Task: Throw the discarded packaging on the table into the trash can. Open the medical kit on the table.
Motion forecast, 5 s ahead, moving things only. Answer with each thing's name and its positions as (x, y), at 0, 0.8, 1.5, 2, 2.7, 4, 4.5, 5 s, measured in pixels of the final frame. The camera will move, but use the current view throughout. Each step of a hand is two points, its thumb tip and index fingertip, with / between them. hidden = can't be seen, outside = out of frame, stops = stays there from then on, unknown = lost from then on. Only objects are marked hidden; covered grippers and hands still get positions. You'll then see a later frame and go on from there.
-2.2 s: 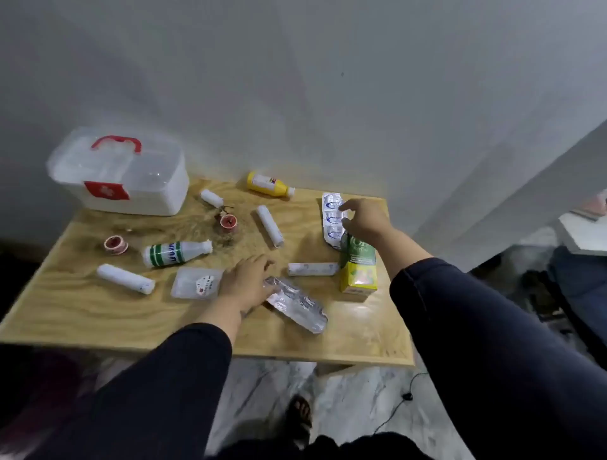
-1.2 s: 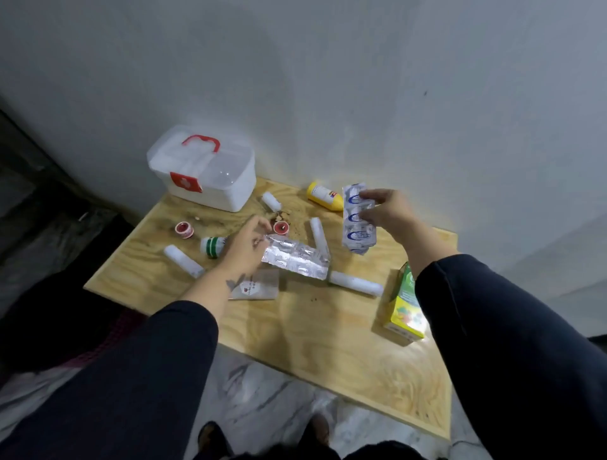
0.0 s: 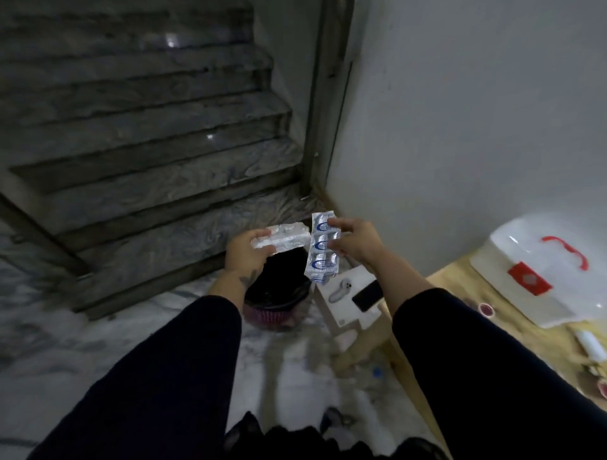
silver foil blister pack: (283, 237) (265, 249) hidden hidden hidden hidden hidden hidden
blue-printed foil medicine strip: (323, 247) (283, 253) hidden hidden hidden hidden hidden hidden
white first aid kit with clear lid: (548, 268) (548, 268) (548, 268) (548, 268) (548, 268) (532, 277) (537, 280) (547, 271)
left hand: (274, 249)/(271, 235) (259, 252)/(256, 249) (275, 229)/(276, 226) (395, 198)/(401, 192) (513, 263)/(556, 243) (523, 266)/(569, 249) (574, 236)/(606, 220) (606, 203)/outside
right hand: (330, 246)/(330, 224) (285, 249)/(285, 241) (297, 233)/(295, 225) (414, 214)/(420, 196) (527, 286)/(561, 261) (558, 282)/(577, 258) (567, 310)/outside (556, 309)/(600, 319)

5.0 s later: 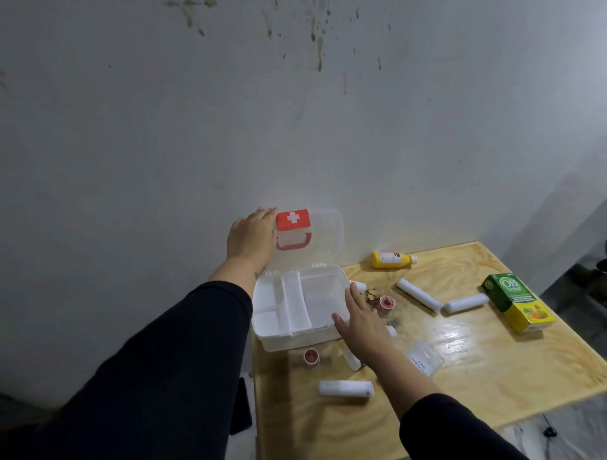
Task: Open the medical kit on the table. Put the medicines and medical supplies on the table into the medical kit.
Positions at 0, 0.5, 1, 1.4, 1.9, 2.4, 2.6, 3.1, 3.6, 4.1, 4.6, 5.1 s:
green and yellow medicine box: (518, 303) (518, 303) (518, 303) (522, 296) (524, 264) (420, 249) (376, 265) (320, 294) (311, 300) (319, 311) stops
clear plastic packet with label: (424, 359) (424, 359) (424, 359) (424, 359) (424, 359) (424, 359) (424, 359) (424, 359) (424, 359) (424, 359) (415, 371) (421, 315)
left hand: (271, 227)/(273, 206) (327, 266)/(333, 252) (440, 329)/(437, 316) (492, 316)/(481, 304) (484, 285)/(474, 276) (387, 278)/(375, 267) (345, 299)/(325, 280) (317, 318)/(285, 290) (312, 318)/(284, 290) stops
right hand: (333, 311)/(348, 284) (363, 306)/(368, 291) (503, 347)/(510, 330) (526, 319)/(535, 304) (540, 280)/(537, 268) (438, 258)/(431, 240) (394, 272)/(384, 249) (328, 292)/(321, 276) (321, 299)/(309, 289) (382, 308)/(373, 298) (430, 381)/(414, 364) (434, 328)/(425, 310)

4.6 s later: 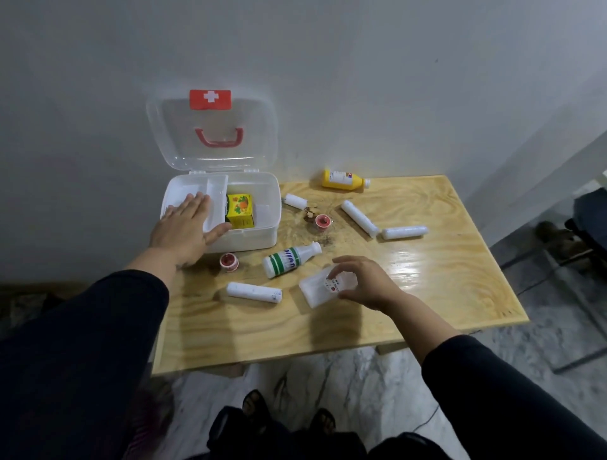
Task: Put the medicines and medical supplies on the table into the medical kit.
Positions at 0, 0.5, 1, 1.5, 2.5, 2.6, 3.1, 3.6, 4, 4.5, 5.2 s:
clear plastic packet with label: (326, 285) (340, 232) (254, 192) (240, 205) stops
white bottle with green label: (290, 259) (290, 259) (290, 259) (290, 259) (292, 260) (292, 261) (306, 226) (267, 169) (262, 196) stops
left hand: (227, 225)/(205, 194) (227, 224)/(206, 194) (227, 221)/(204, 192) (227, 222)/(205, 191) (226, 223)/(205, 193) (227, 223)/(204, 192) (227, 223)/(204, 192) (228, 224)/(204, 193) (229, 224)/(205, 194) (227, 223)/(205, 194) (315, 162)/(310, 157)
right hand: (339, 296)/(329, 280) (351, 247)/(348, 228) (262, 195)/(263, 180) (234, 213)/(240, 193) (322, 260)/(307, 246) (319, 260)/(307, 247) (317, 210)/(310, 196) (274, 146)/(269, 130) (266, 179)/(259, 167) (261, 181)/(258, 168) (370, 180)/(368, 174)

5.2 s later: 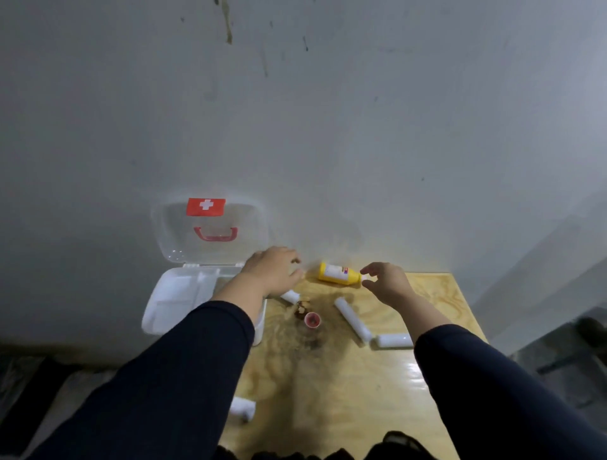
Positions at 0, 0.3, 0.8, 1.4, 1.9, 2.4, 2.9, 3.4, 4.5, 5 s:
yellow bottle with white cap: (341, 274) (342, 274) (339, 266) (300, 263) (241, 303) (248, 308) stops
long white gauze roll: (395, 340) (395, 340) (395, 340) (395, 340) (395, 340) (395, 340) (395, 340) (392, 333) (351, 280) (258, 273)
long white gauze roll: (353, 320) (353, 320) (353, 320) (353, 320) (353, 320) (353, 320) (353, 320) (353, 320) (345, 278) (254, 269)
left hand: (302, 266)/(300, 258) (332, 283)/(326, 277) (328, 289)/(323, 285) (262, 285)/(265, 269) (224, 320)/(210, 289) (225, 298)/(215, 270) (316, 308)/(315, 302) (345, 322)/(342, 323) (318, 286)/(318, 281) (215, 301)/(212, 276)
right hand: (363, 281)/(362, 273) (366, 278)/(363, 270) (357, 265)/(352, 254) (304, 237)/(306, 227) (240, 283)/(239, 274) (257, 295)/(253, 282) (372, 315)/(360, 305) (402, 343)/(391, 344) (343, 275)/(341, 247) (243, 270)/(246, 235)

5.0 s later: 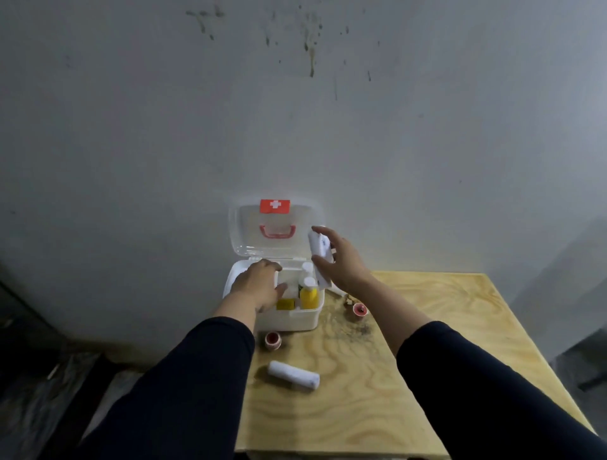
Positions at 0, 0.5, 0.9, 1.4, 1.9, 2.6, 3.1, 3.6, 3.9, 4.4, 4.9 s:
long white gauze roll: (324, 258) (277, 287) (282, 296) (284, 301) stops
long white gauze roll: (318, 256) (278, 285) (284, 291) stops
thick white gauze roll: (294, 375) (294, 375) (294, 375) (287, 371) (334, 328) (336, 288) (344, 271) (299, 263) (244, 290) (266, 294) (266, 290)
short white gauze roll: (338, 289) (338, 289) (338, 289) (338, 289) (338, 289) (337, 270) (344, 259) (296, 247) (241, 275) (239, 301) (239, 301)
left hand: (287, 282)/(280, 264) (263, 301)/(254, 281) (263, 302)/(255, 282) (262, 303)/(255, 282) (262, 302)/(256, 282) (272, 302)/(258, 277) (274, 302)/(258, 278) (262, 300)/(235, 266) (245, 310)/(231, 277) (243, 307)/(229, 275) (272, 272)/(274, 258)
right hand: (313, 254)/(314, 226) (278, 296)/(272, 276) (284, 303)/(282, 281) (281, 375)/(278, 365) (334, 341)/(323, 334) (331, 283)/(335, 278) (341, 272)/(340, 264) (289, 266)/(292, 255) (233, 288)/(235, 281) (253, 276)/(258, 265) (301, 273)/(304, 265)

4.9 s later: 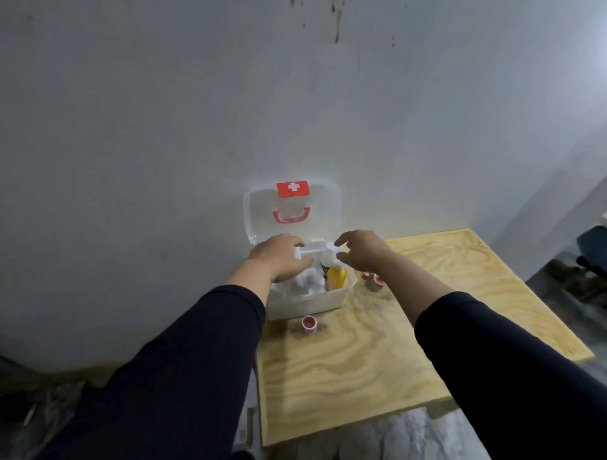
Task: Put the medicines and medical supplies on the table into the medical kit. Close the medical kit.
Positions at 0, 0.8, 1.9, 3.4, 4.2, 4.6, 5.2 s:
red and white tape roll: (377, 282) (383, 277) hidden (269, 245) (271, 253) stops
red and white tape roll: (309, 323) hidden (309, 322) (265, 256) (277, 265) stops
left hand: (312, 256)/(304, 242) (389, 254)/(373, 249) (270, 311)/(255, 289) (293, 291)/(256, 265) (290, 292)/(257, 269) (263, 216)/(235, 207) (265, 219)/(248, 198)
right hand: (339, 253)/(336, 244) (385, 274)/(378, 266) (315, 319)/(306, 315) (266, 255)/(261, 245) (278, 268)/(266, 252) (310, 204)/(307, 181) (314, 214)/(317, 195)

